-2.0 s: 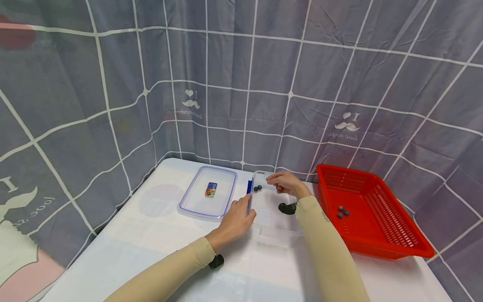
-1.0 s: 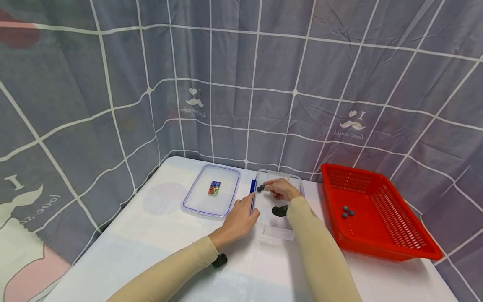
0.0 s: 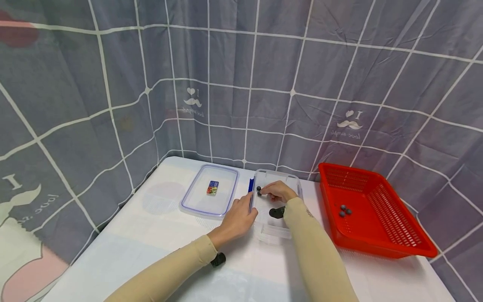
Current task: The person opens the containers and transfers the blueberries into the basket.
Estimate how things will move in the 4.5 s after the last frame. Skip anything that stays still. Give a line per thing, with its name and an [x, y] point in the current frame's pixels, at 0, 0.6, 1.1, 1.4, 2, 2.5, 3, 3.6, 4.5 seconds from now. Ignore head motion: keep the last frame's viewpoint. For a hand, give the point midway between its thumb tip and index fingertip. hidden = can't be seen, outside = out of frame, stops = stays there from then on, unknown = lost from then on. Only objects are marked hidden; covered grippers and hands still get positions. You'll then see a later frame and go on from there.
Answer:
blueberry: [260, 194] [260, 193] [262, 192] [264, 187] [277, 178] [292, 175] [310, 177] [329, 182] [336, 201]
right hand: [258, 193] [259, 194] [261, 192] [263, 187] [275, 178] [292, 175] [309, 177] [327, 182] [338, 196]

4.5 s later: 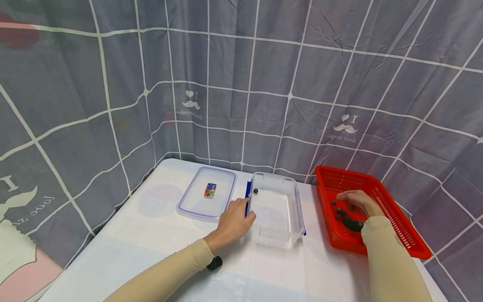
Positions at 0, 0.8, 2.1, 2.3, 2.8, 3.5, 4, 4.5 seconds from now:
right hand: [335, 198] [315, 179] [263, 182] [261, 184] [257, 190] stops

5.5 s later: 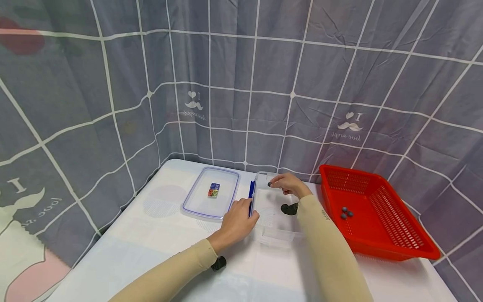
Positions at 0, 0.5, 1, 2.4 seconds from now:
blueberry: [269, 184] [274, 178] [287, 177] [339, 192]
right hand: [268, 185] [273, 179] [286, 177] [337, 193]

